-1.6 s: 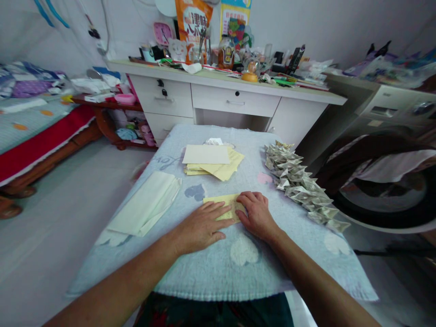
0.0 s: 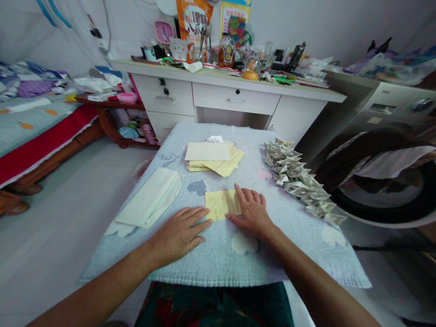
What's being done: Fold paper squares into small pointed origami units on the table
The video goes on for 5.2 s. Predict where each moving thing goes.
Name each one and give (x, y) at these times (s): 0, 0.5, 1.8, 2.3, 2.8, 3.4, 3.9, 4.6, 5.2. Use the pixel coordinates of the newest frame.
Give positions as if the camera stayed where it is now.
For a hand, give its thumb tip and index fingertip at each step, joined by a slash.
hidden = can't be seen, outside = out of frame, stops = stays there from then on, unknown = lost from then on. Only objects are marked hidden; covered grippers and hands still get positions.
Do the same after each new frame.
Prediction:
yellow printed paper sheet: (226, 204) (226, 204) (228, 199) (229, 193) (228, 197) stops
left hand: (202, 238)/(212, 225) (200, 236)/(210, 225) (214, 211)/(215, 213) (214, 197)/(220, 192) (213, 198)/(219, 191) (213, 209)/(220, 206) (214, 210)/(222, 208) (219, 213)/(222, 209) (221, 207)/(221, 208)
right hand: (227, 215)/(235, 185) (249, 214)/(240, 187) (238, 218)/(231, 198) (242, 205)/(234, 205) (232, 218)/(224, 214) (233, 222)/(234, 214) (235, 223)/(236, 213) (237, 212)/(234, 213) (235, 204)/(241, 208)

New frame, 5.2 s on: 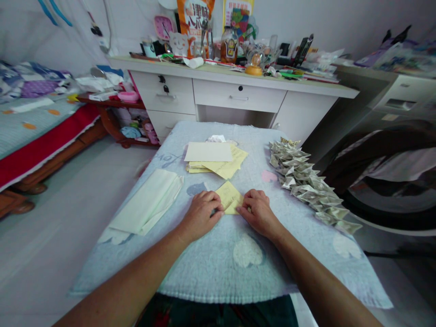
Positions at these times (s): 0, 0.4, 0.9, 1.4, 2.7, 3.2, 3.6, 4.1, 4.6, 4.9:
left hand: (222, 213)/(223, 214) (221, 212)/(222, 214) (220, 217)/(223, 217) (222, 216)/(223, 216) (220, 213)/(231, 210) (223, 217)/(232, 213) (222, 216)/(232, 212) (223, 217)/(233, 212) (224, 216)/(232, 214) (214, 211)/(227, 200)
right hand: (238, 208)/(244, 213) (237, 208)/(243, 213) (238, 218)/(237, 216) (237, 212)/(241, 213) (238, 208)/(243, 212) (241, 206)/(245, 212) (240, 206)/(245, 212) (240, 207)/(244, 208) (238, 209)/(231, 212) (233, 210)/(232, 211)

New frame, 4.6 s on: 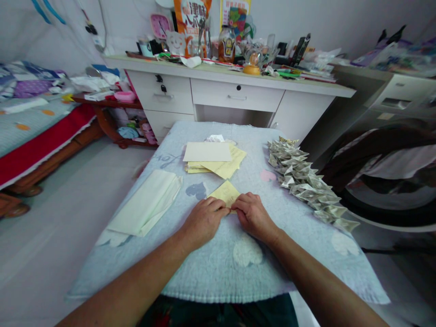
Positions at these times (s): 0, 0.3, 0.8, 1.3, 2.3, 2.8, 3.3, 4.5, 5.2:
yellow printed paper sheet: (227, 197) (226, 199) (227, 197) (228, 199) (228, 198) (230, 198) (234, 193) (225, 213) (225, 215)
left hand: (223, 216)/(231, 214) (214, 211)/(226, 199) (223, 210)/(223, 212) (222, 211)/(222, 208) (221, 211)/(223, 184) (222, 211)/(224, 183) (224, 203)/(217, 187) (219, 203)/(219, 194) (218, 208)/(226, 200)
right hand: (238, 209)/(231, 212) (233, 210)/(232, 211) (229, 208)/(232, 208) (234, 210)/(235, 198) (231, 204)/(236, 180) (233, 200)/(238, 191) (236, 194)/(234, 183) (232, 199)/(234, 198) (235, 207)/(228, 205)

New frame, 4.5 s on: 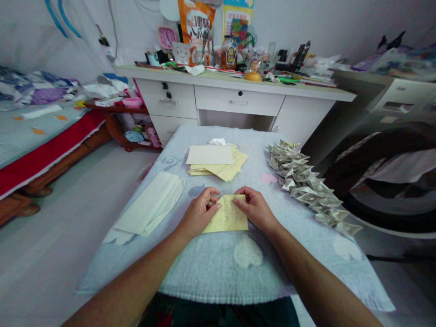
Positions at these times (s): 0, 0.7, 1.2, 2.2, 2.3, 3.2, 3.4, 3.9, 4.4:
left hand: (220, 205)/(221, 196) (219, 210)/(227, 202) stops
right hand: (233, 201)/(235, 200) (236, 209)/(230, 207) (231, 215)/(226, 214) (229, 217)/(226, 220) (228, 217)/(225, 220) (229, 220)/(225, 222) (229, 220)/(225, 220) (230, 221)/(224, 219) (236, 228)/(227, 220)

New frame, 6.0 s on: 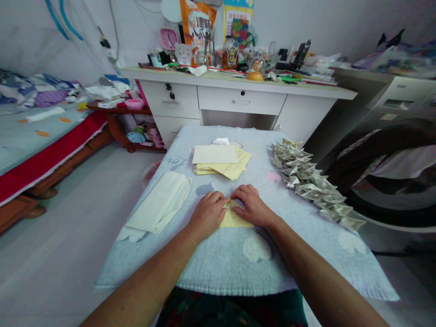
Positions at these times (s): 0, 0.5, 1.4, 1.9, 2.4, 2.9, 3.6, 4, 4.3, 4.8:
left hand: (225, 210)/(232, 202) (226, 213)/(234, 208) (228, 216)/(233, 209) (227, 217)/(232, 209) (227, 216)/(232, 209) (227, 217)/(232, 210) (228, 215)/(231, 211) (227, 214)/(230, 210) (227, 214)/(230, 210) (230, 233)/(230, 212)

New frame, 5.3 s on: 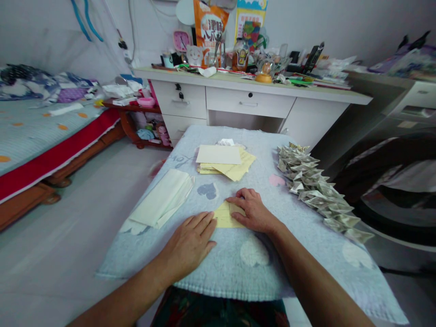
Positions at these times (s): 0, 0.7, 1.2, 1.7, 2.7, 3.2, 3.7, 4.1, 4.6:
left hand: (214, 241)/(217, 224) (224, 230)/(229, 221) (224, 228)/(229, 219) (223, 217)/(227, 222) (222, 212)/(218, 217) (220, 213)/(214, 214) (215, 214)/(223, 217) (225, 214)/(221, 215) (212, 214)/(215, 214)
right hand: (233, 216)/(226, 200) (241, 232)/(236, 214) (239, 231)/(235, 215) (236, 225)/(235, 215) (241, 214)/(245, 217) (241, 213)/(248, 215) (243, 214)/(238, 217) (227, 212)/(234, 213) (235, 215)/(243, 202)

